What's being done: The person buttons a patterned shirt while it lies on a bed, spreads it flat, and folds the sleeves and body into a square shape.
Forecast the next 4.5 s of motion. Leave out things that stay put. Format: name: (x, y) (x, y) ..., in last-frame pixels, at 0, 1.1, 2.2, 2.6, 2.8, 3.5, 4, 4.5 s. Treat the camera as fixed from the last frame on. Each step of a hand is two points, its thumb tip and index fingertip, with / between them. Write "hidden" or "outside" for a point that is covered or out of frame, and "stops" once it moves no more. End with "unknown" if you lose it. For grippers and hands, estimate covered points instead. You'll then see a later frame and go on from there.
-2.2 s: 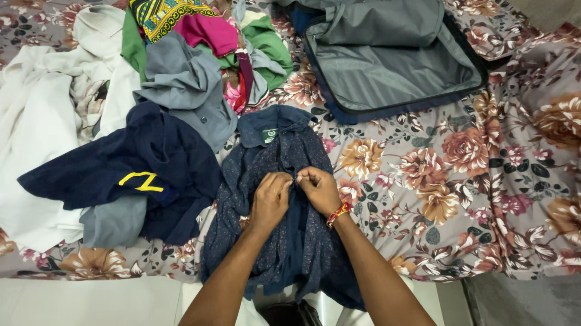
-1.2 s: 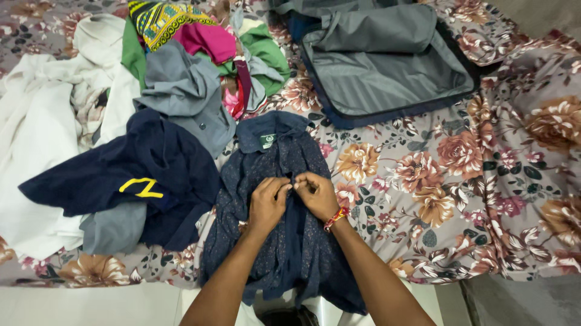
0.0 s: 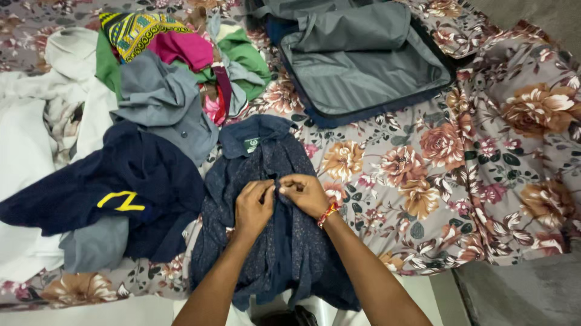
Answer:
right hand: (282, 192)/(280, 185) (279, 188)/(279, 183) (281, 186)/(281, 184) (282, 190)/(280, 186) (279, 190)/(279, 186) (279, 188)/(280, 188) (280, 188)/(281, 186) (267, 203)/(274, 173)

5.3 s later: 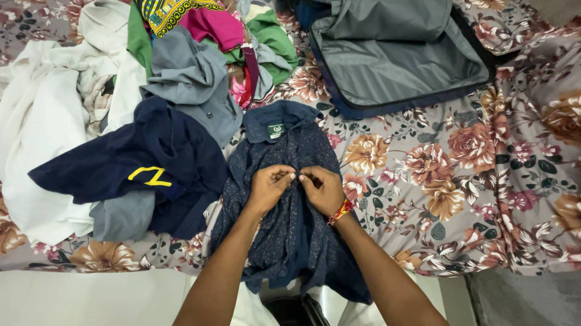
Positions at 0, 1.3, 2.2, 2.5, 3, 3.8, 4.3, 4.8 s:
left hand: (294, 176)/(295, 172) (295, 176)/(293, 174) (293, 174)/(294, 171) (292, 174)/(291, 171) (293, 176)/(289, 172) (293, 175)/(286, 173) (297, 205)/(296, 193) (286, 202)/(291, 197)
right hand: (302, 178)/(303, 172) (315, 179)/(303, 167) (298, 182)/(297, 168) (299, 180)/(300, 171) (299, 178)/(301, 175) (301, 174)/(305, 174) (324, 197)/(325, 197) (308, 211)/(315, 206)

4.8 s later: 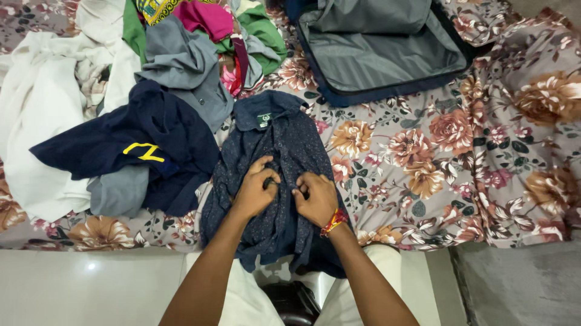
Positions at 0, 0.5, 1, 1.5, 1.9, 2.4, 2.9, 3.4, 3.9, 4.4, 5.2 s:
left hand: (272, 184)/(277, 178) (279, 177)/(280, 171) (291, 191)/(281, 180) (292, 199)/(291, 186) (289, 194)/(286, 187) (283, 193)/(277, 186) (291, 201)/(289, 191) (296, 202)/(292, 197) stops
right hand: (293, 191)/(299, 185) (309, 180)/(306, 178) (311, 189)/(310, 181) (309, 193)/(310, 179) (315, 187)/(311, 183) (309, 191)/(310, 187) (308, 188)/(310, 184) (303, 197)/(306, 192) (303, 199)/(304, 196) (307, 200)/(306, 190) (315, 205)/(304, 199)

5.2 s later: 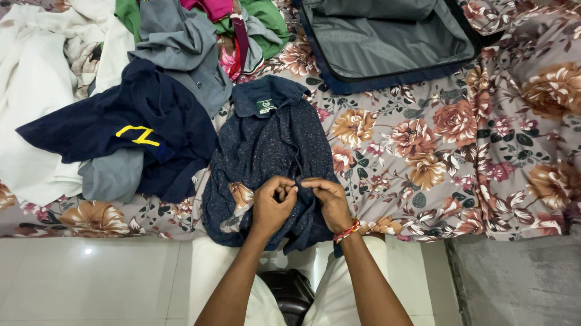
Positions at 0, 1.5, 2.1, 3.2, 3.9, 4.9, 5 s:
left hand: (295, 189)/(293, 185) (296, 190)/(295, 184) (294, 189)/(296, 183) (297, 192)/(290, 186) (291, 223)/(292, 212) (292, 229)/(290, 223) (295, 230)/(295, 227)
right hand: (315, 192)/(304, 186) (303, 192)/(300, 183) (306, 190)/(305, 188) (305, 188)/(303, 186) (298, 224)/(309, 221) (310, 213)/(314, 218) (317, 218)/(321, 223)

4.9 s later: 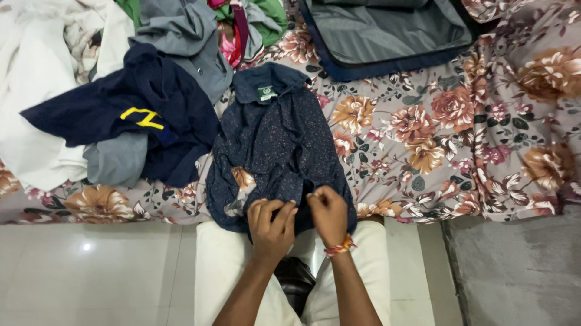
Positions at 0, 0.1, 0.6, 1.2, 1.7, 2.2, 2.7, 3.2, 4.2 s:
left hand: (294, 208)/(292, 203) (297, 209)/(297, 206) (292, 211)/(290, 205) (299, 215)/(295, 210) (298, 214)/(297, 211) (302, 220)/(298, 212) (294, 211)/(291, 207) (293, 211)/(291, 207) (291, 210)/(283, 191)
right hand: (311, 195)/(315, 199) (318, 199)/(322, 204) (306, 214)/(305, 196) (306, 214)/(308, 198) (309, 217)/(306, 203) (303, 215)/(300, 204) (297, 214)/(292, 200) (301, 211)/(300, 200) (298, 209)/(300, 195)

